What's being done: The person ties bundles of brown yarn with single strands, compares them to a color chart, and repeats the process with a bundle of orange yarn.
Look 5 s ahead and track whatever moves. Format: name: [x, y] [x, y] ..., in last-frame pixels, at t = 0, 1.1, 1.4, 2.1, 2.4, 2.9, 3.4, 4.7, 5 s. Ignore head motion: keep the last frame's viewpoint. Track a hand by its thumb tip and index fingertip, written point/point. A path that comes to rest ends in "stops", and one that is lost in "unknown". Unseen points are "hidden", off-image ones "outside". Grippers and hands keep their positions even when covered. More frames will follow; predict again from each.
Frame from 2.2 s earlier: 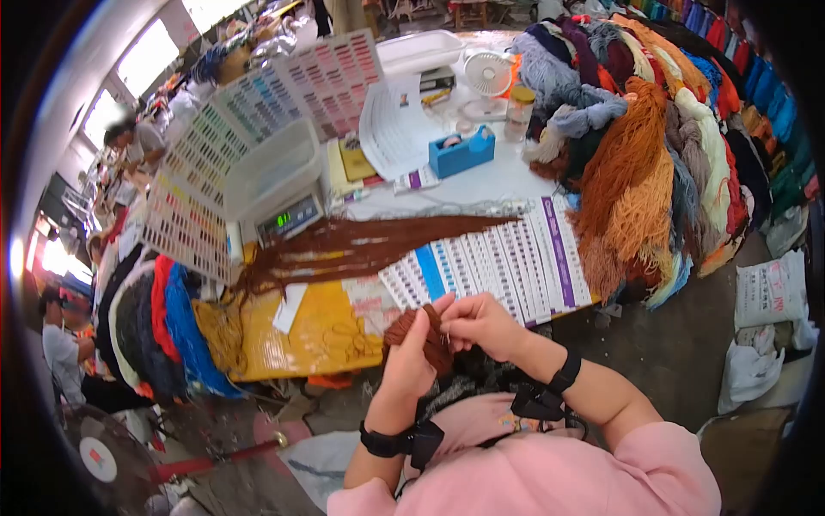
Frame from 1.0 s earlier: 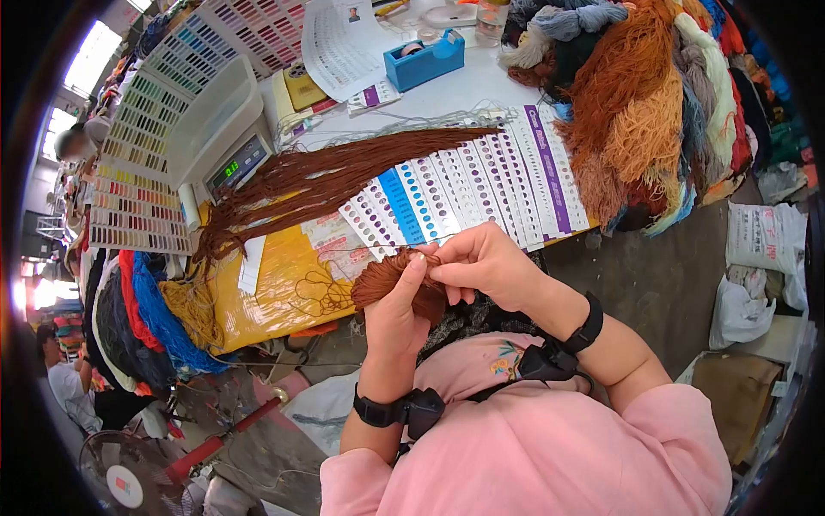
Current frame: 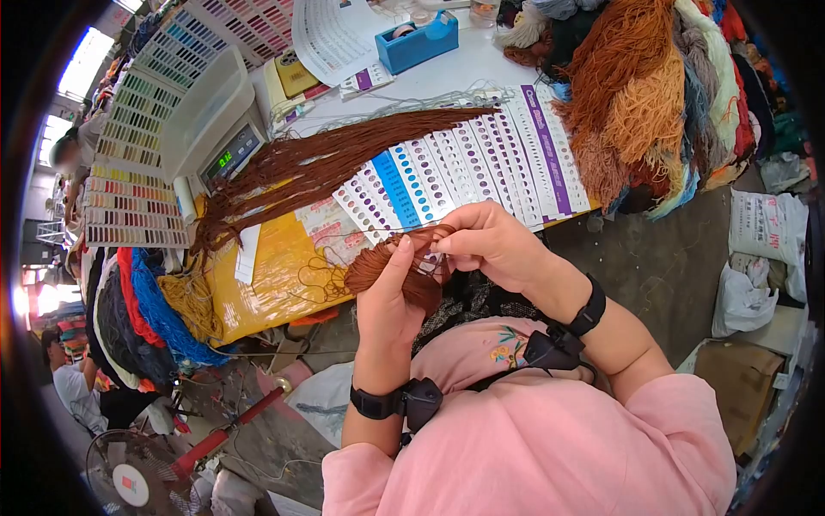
thick brown yarn skein: [397, 271] [404, 275] [395, 271] [257, 339] [270, 255] [484, 110] [488, 100] [399, 148] [298, 176]
thin bunch of brown yarn strands: [428, 237] [434, 226] [441, 220] [638, 198] [635, 169] [623, 108] [622, 110] [459, 95] [438, 84]
left hand: [400, 244]/[420, 230] [395, 236]/[425, 214] [377, 240]/[397, 239] [187, 354]/[186, 346] [218, 198]/[227, 181] [514, 114]/[515, 115] [516, 107]/[517, 110] [367, 77]/[363, 87] [269, 89]/[273, 90]
right hand: [443, 241]/[431, 242] [425, 236]/[423, 241] [448, 233]/[444, 234] [775, 162]/[777, 159] [738, 81]/[734, 71] [523, 107]/[532, 103] [525, 117]/[530, 103] [522, 122]/[526, 103] [521, 120]/[524, 101]

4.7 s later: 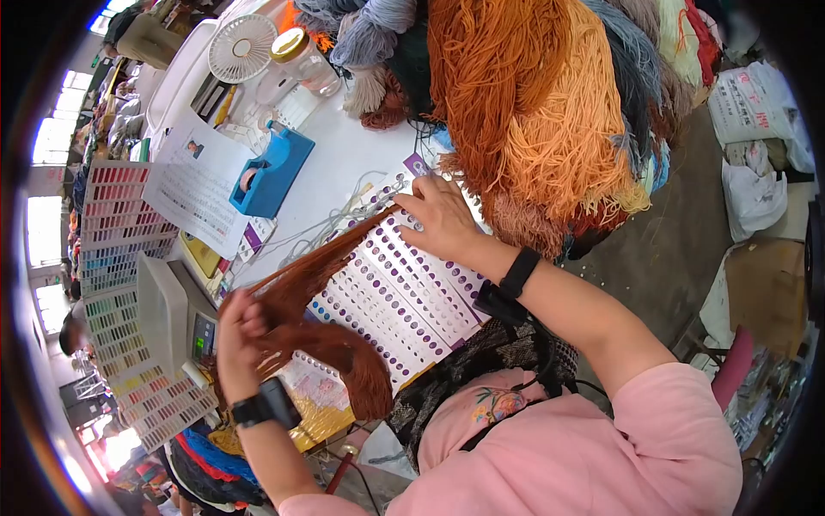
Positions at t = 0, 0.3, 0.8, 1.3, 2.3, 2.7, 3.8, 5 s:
thick brown yarn skein: [303, 338] [255, 364] [339, 216] [292, 268] [308, 217] [265, 287] [340, 468] [348, 481]
thin bunch of brown yarn strands: [322, 252] [297, 255] [297, 255] [341, 226] [299, 241] stops
left hand: [237, 288]/[240, 304] [186, 312]/[190, 305] [385, 219]/[379, 188] [313, 246]/[306, 250] [335, 199]/[334, 208] [244, 254]/[247, 261] [314, 461]/[335, 431] [318, 471]/[339, 440]
right hand: [407, 228]/[402, 200] [404, 230]/[398, 201] [409, 223]/[403, 196] [404, 230]/[401, 197] [404, 228]/[404, 192] [403, 227]/[406, 195] [344, 456]/[348, 456] [344, 468]/[354, 471]

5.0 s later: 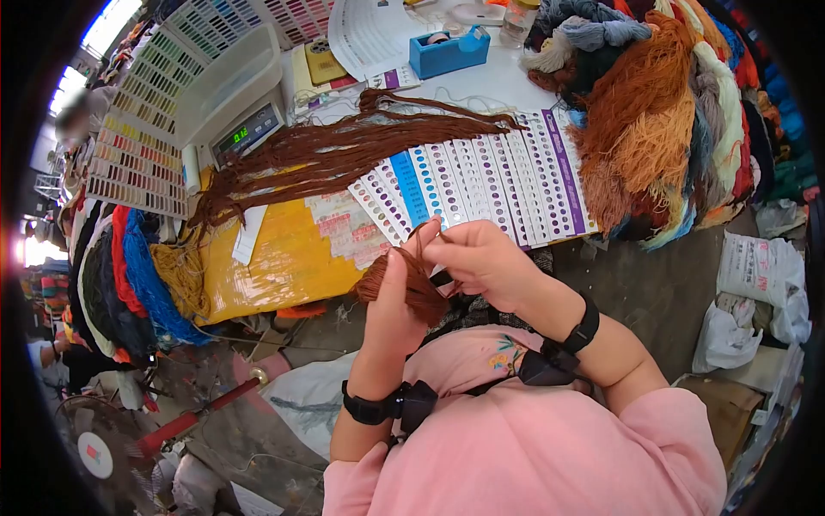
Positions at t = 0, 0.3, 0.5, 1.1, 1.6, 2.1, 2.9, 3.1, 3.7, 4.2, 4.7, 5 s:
thick brown yarn skein: [405, 286] [404, 286] [407, 284] [406, 287] [400, 285] [406, 261] [322, 224] [470, 152] [515, 117] [511, 131] [527, 123] [472, 142]
thin bunch of brown yarn strands: hidden [440, 242] [446, 239] [434, 240] [434, 237] [457, 278] [626, 173] [643, 161] [627, 169] [623, 180] [611, 182] [510, 116]
left hand: [383, 247]/[433, 227] [374, 246]/[433, 222] [379, 244]/[438, 225] [379, 247]/[433, 224] [400, 251]/[427, 223] [434, 250]/[436, 267] [300, 159]/[317, 149] [483, 98]/[491, 101] [544, 125]/[543, 126] [526, 109]/[526, 113] [552, 119]/[557, 119] [465, 90]/[460, 100]
right hand: [433, 250]/[440, 263] [429, 264]/[433, 269] [439, 256]/[436, 263] [421, 266]/[426, 271] [435, 255]/[440, 258] [483, 288]/[482, 288] [657, 109]/[649, 108] [563, 123]/[563, 122] [554, 142]/[558, 123] [554, 143]/[558, 121] [565, 135]/[563, 123] [548, 142]/[553, 125]

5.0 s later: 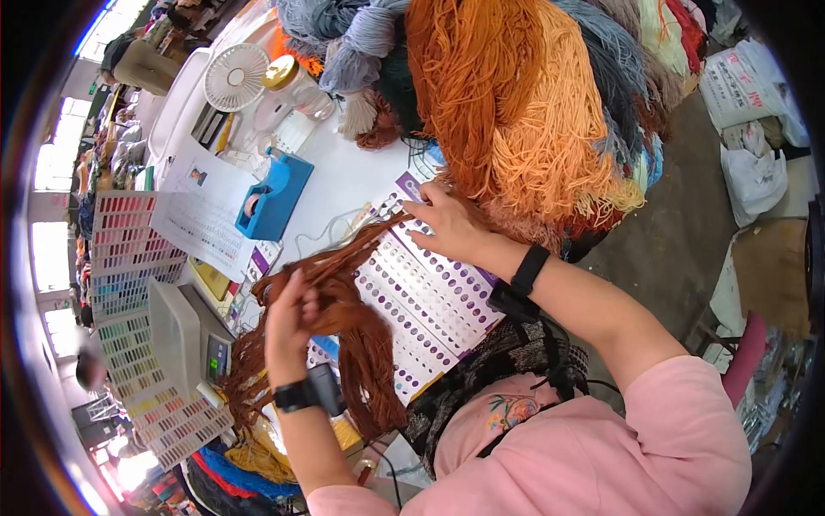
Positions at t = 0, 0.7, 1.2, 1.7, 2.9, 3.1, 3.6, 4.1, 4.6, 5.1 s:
thick brown yarn skein: [342, 316] [329, 511] [359, 512] [351, 513] outside outside hidden hidden hidden hidden
thin bunch of brown yarn strands: [361, 240] [287, 325] [287, 325] [287, 325] hidden hidden hidden hidden hidden hidden
rust-orange yarn skein: [470, 67] [470, 67] [470, 67] [470, 67] [470, 67] [470, 67] [470, 67] [465, 22] hidden [308, 494]
left hand: [297, 272]/[302, 284] outside outside outside/[304, 513] outside outside [383, 459]/[376, 455] [373, 483]/[367, 476] outside outside
right hand: [416, 235]/[410, 206] [355, 467]/[284, 457] outside outside [387, 478]/[369, 477] [388, 469]/[371, 464] [345, 390]/[332, 376] outside unknown

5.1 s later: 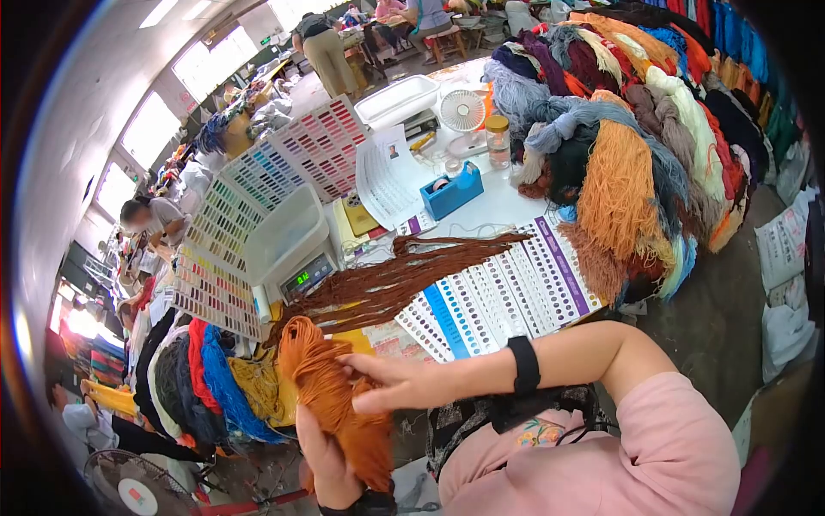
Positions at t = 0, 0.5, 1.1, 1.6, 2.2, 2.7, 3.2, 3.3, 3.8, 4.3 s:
rust-orange yarn skein: [335, 393] [405, 379] [421, 380] [428, 378] [424, 427] [346, 411] [359, 398] [389, 392] [320, 367] [270, 343]
left hand: [296, 403]/[312, 369] [355, 390]/[344, 372] [354, 397]/[345, 378] [328, 403]/[329, 392] [355, 433]/[355, 419] [251, 444]/[251, 426] [294, 412]/[286, 401] [295, 419]/[289, 414] [174, 401]/[177, 374] [120, 351]/[123, 334]
right hand: [356, 407]/[340, 359] [401, 422]/[380, 390] [401, 404]/[388, 398] [409, 396]/[389, 397] [378, 429]/[372, 429] [375, 397]/[353, 401] [309, 424]/[302, 413] [305, 406]/[310, 409] [328, 421]/[328, 418] [323, 403]/[317, 385]

